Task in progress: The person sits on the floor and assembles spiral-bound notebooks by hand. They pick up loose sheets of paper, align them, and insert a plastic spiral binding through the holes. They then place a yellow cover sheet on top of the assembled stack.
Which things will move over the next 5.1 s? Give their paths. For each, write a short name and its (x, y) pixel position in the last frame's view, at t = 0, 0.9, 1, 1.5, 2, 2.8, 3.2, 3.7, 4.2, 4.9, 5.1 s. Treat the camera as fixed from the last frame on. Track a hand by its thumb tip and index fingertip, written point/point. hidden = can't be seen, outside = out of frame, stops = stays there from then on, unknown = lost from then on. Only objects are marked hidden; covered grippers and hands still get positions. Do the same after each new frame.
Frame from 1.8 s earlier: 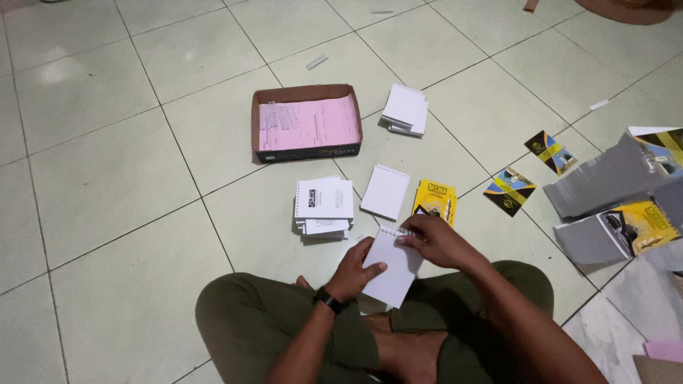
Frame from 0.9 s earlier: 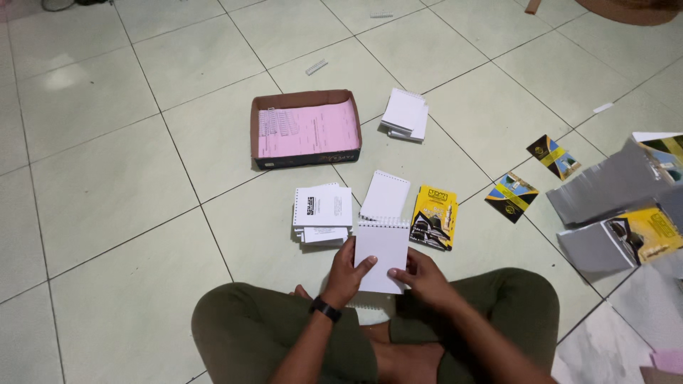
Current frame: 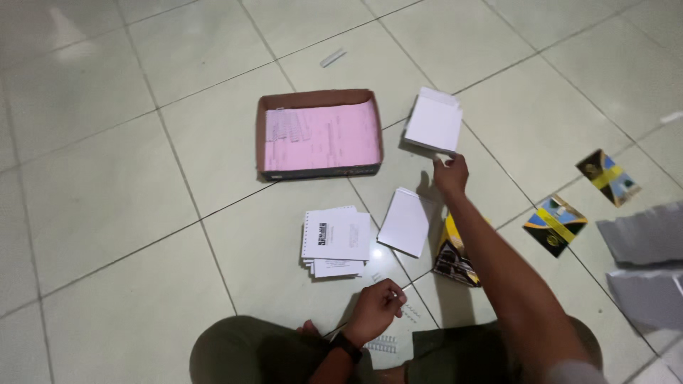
stack of punched white pages with black logo: (336, 236) (344, 245) (356, 255) (421, 270) (420, 269) (412, 306) (410, 307) (408, 315) (399, 322) (401, 339) (403, 343)
yellow cover sheet: (456, 254) (456, 254) (456, 254) (456, 254) (456, 254) (469, 248) (471, 258) (483, 271) (408, 302) (406, 333) (409, 338)
left hand: (401, 301)/(402, 302) (347, 273)/(331, 273) (355, 277)/(317, 265) (400, 279)/(403, 254) (400, 278)/(400, 262) (407, 302)/(400, 292) (404, 304)/(399, 296) (405, 309)/(400, 303) (394, 288)/(398, 281) (418, 333)/(399, 304) (419, 339)/(399, 306)
right hand: (436, 156)/(448, 156) (365, 251)/(368, 235) (375, 268)/(379, 247) (432, 280)/(430, 270) (423, 284)/(426, 276) (467, 285)/(459, 262) (468, 287)/(464, 285) (459, 293)/(470, 290) (419, 343)/(400, 319) (415, 263)/(406, 242) (415, 261)/(408, 258)

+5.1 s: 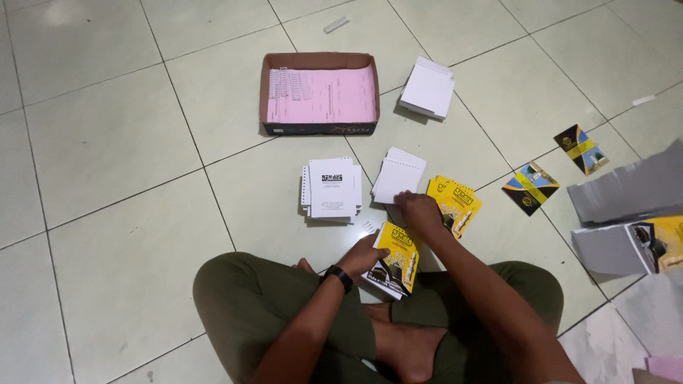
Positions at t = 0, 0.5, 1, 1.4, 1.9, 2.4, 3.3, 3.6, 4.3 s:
stack of punched white pages with black logo: (388, 265) (388, 264) (388, 256) (396, 238) (406, 210) (403, 211) (403, 212) (406, 220) (340, 189)
yellow cover sheet: (394, 259) (392, 259) (392, 249) (376, 224) hidden hidden hidden hidden hidden
blank white punched cover sheet: (397, 180) (401, 176) (401, 188) (401, 233) (407, 212) (404, 213) (404, 211) (407, 220) (339, 189)
left hand: (403, 256)/(386, 237) (402, 257)/(386, 238) (395, 240)/(375, 228) (398, 229)/(375, 212) (390, 212)/(390, 189) (389, 213)/(386, 199) (391, 215)/(386, 204) (394, 222)/(390, 209) (335, 193)/(326, 179)
right hand: (402, 204)/(396, 203) (406, 197)/(403, 194) (423, 220)/(408, 203) (405, 243)/(433, 213) (412, 222)/(415, 217) (410, 224)/(415, 215) (403, 228)/(410, 219) (405, 237)/(413, 228) (382, 258)/(379, 247)

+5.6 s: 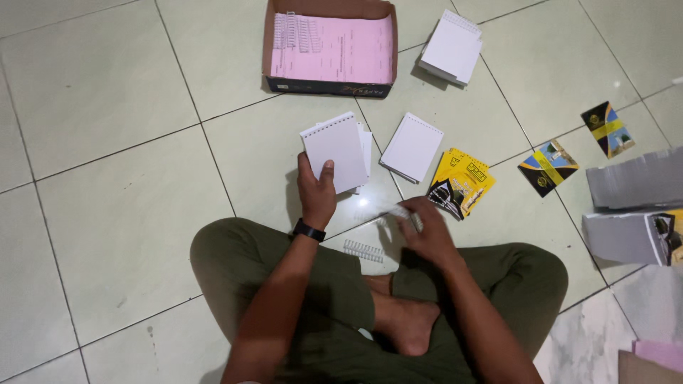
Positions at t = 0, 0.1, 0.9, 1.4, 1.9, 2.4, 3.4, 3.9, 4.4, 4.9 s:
stack of punched white pages with black logo: (335, 154) (331, 152) (353, 166) (393, 209) (394, 219) (391, 229) (393, 232) (397, 244) stops
blank white punched cover sheet: (335, 154) (331, 152) (353, 166) (393, 209) (394, 219) (391, 229) (393, 232) (397, 244) stops
white spiral binding coil: (399, 212) (419, 216) (395, 221) (445, 198) (457, 204) (444, 198) (424, 210) (427, 224) (429, 229) (425, 217)
left hand: (329, 162)/(320, 151) (324, 160)/(316, 150) (346, 169)/(334, 153) (389, 206)/(380, 182) (388, 216)/(387, 204) (394, 223)/(387, 198) (397, 225)/(392, 199) (396, 236)/(397, 209) (392, 237)/(399, 215) (394, 236)/(402, 211)
right hand: (400, 221)/(401, 207) (410, 220)/(417, 206) (402, 230)/(400, 214) (452, 202)/(452, 185) (445, 206)/(452, 195) (440, 208)/(449, 184) (414, 206)/(421, 201) (417, 212)/(411, 206) (412, 215)/(413, 213) (414, 212)/(415, 212)

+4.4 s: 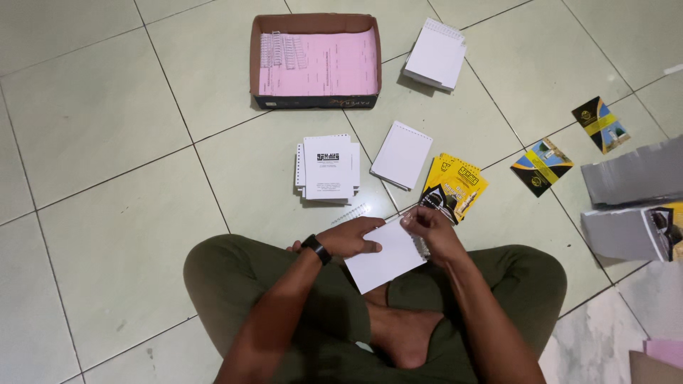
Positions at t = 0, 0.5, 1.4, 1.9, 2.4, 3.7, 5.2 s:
stack of punched white pages with black logo: (384, 254) (383, 250) (383, 248) (382, 244) stops
blank white punched cover sheet: (384, 254) (383, 250) (383, 248) (382, 244) stops
white spiral binding coil: (417, 236) (413, 224) (415, 225) (414, 223) (415, 222) (423, 220) (416, 222)
left hand: (380, 246)/(387, 223) (382, 244)/(390, 219) (381, 241)/(390, 216) (379, 237)/(384, 214) stops
right hand: (399, 223)/(401, 221) (401, 220)/(403, 219) (407, 221)/(412, 225) (412, 223)/(415, 228) (410, 224)/(417, 228) (417, 222)/(421, 220) (410, 223)/(415, 218)

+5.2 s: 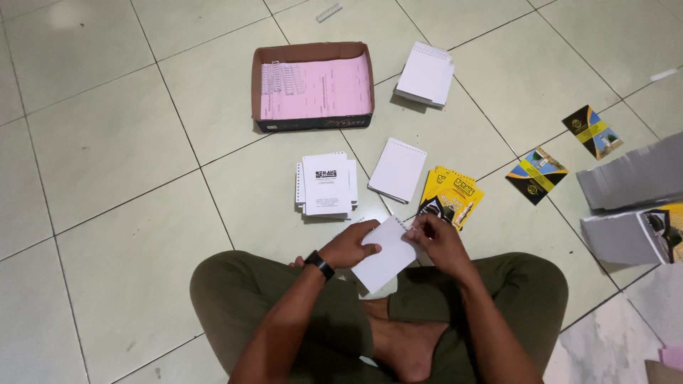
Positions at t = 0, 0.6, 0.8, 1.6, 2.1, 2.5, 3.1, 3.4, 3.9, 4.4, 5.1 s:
stack of punched white pages with black logo: (383, 254) (384, 258) (386, 256) (383, 256) (386, 259) (385, 249) (390, 239) (401, 218) (398, 215) (437, 78) (430, 75)
blank white punched cover sheet: (383, 254) (384, 258) (386, 256) (383, 256) (386, 259) (385, 249) (390, 239) (401, 219) (398, 216) (437, 78) (430, 75)
white spiral binding coil: (413, 233) (410, 231) (411, 230) (406, 230) (411, 232) (413, 223) (408, 212) (405, 209) (401, 205) (444, 52) (437, 50)
left hand: (382, 247)/(381, 225) (387, 249)/(384, 223) (384, 248)/(388, 226) (382, 250)/(382, 223) (386, 251)/(383, 224) (384, 243)/(387, 222) (382, 232)/(382, 220) (374, 221)/(373, 205) (346, 196)/(344, 186) (348, 181)/(347, 177) (312, 178)/(297, 165)
right hand: (407, 233)/(412, 229) (402, 233)/(402, 229) (402, 236)/(408, 226) (406, 243)/(410, 238) (402, 236)/(409, 227) (408, 233)/(414, 229) (416, 223)/(421, 212) (410, 229)/(411, 225) (401, 229)/(407, 220) (445, 84)/(459, 83) (360, 171)/(360, 162)

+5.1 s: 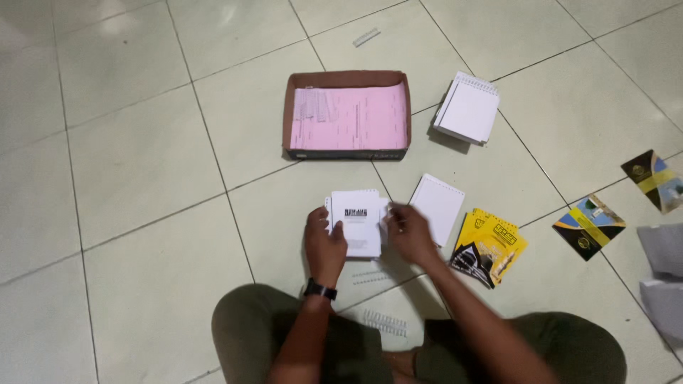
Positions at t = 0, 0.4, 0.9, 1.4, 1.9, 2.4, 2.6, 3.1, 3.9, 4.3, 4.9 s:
stack of punched white pages with black logo: (355, 223) (354, 221) (375, 237) (434, 262) (429, 261) (430, 262) (430, 261) (427, 268) (416, 282) (418, 281) (407, 292)
yellow cover sheet: (490, 250) (490, 250) (490, 250) (490, 250) (490, 250) (490, 250) (490, 250) (490, 250) (491, 247) (496, 248) (414, 278)
left hand: (338, 225)/(323, 210) (339, 241)/(320, 219) (356, 257)/(339, 227) (415, 285)/(414, 260) (414, 279)/(410, 257) (413, 281)/(412, 263) (416, 282)/(416, 268) (422, 282)/(417, 271) (417, 294)/(411, 279) (418, 291)/(412, 272) (398, 271)/(394, 258)
right hand: (390, 217)/(390, 207) (360, 235)/(372, 220) (389, 265)/(404, 231) (447, 282)/(453, 273) (448, 285)/(449, 282) (451, 289)/(449, 283) (449, 288)/(449, 282) (445, 298)/(456, 271) (485, 282)/(483, 257) (521, 281)/(506, 258) (426, 326)/(413, 303)

